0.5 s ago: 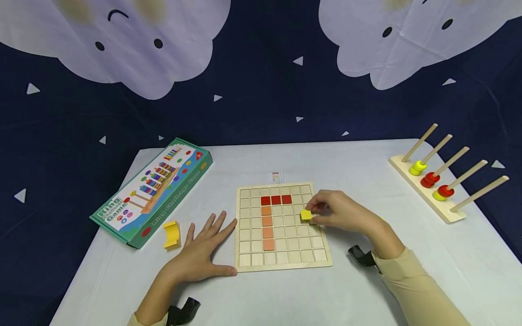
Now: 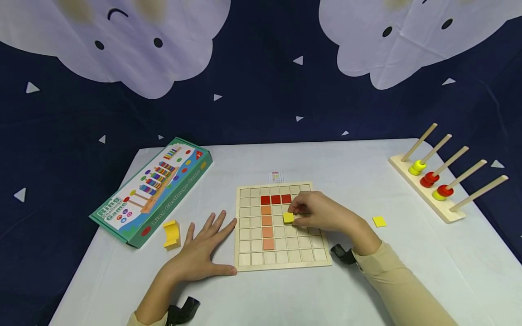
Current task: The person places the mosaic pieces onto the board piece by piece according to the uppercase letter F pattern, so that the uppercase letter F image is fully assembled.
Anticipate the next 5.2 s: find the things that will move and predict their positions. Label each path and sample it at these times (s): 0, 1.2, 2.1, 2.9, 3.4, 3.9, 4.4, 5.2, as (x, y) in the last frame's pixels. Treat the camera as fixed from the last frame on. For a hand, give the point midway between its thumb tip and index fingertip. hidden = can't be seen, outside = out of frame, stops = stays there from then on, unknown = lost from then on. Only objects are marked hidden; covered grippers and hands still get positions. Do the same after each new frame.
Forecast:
right hand: (295, 219) (285, 221) (284, 222) (291, 219) (327, 212) (358, 216) (374, 222) (380, 225)

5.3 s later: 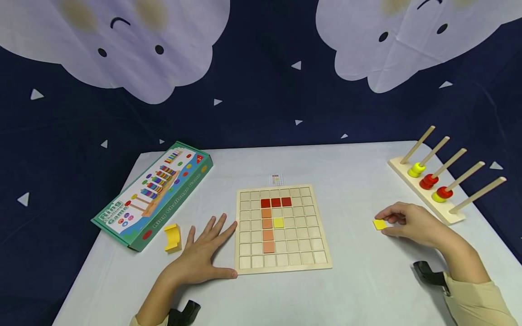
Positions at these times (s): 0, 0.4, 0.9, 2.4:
yellow square mosaic tile: (380, 225) (377, 223) (366, 219) (299, 219)
right hand: (381, 227) (379, 226) (367, 222) (301, 222)

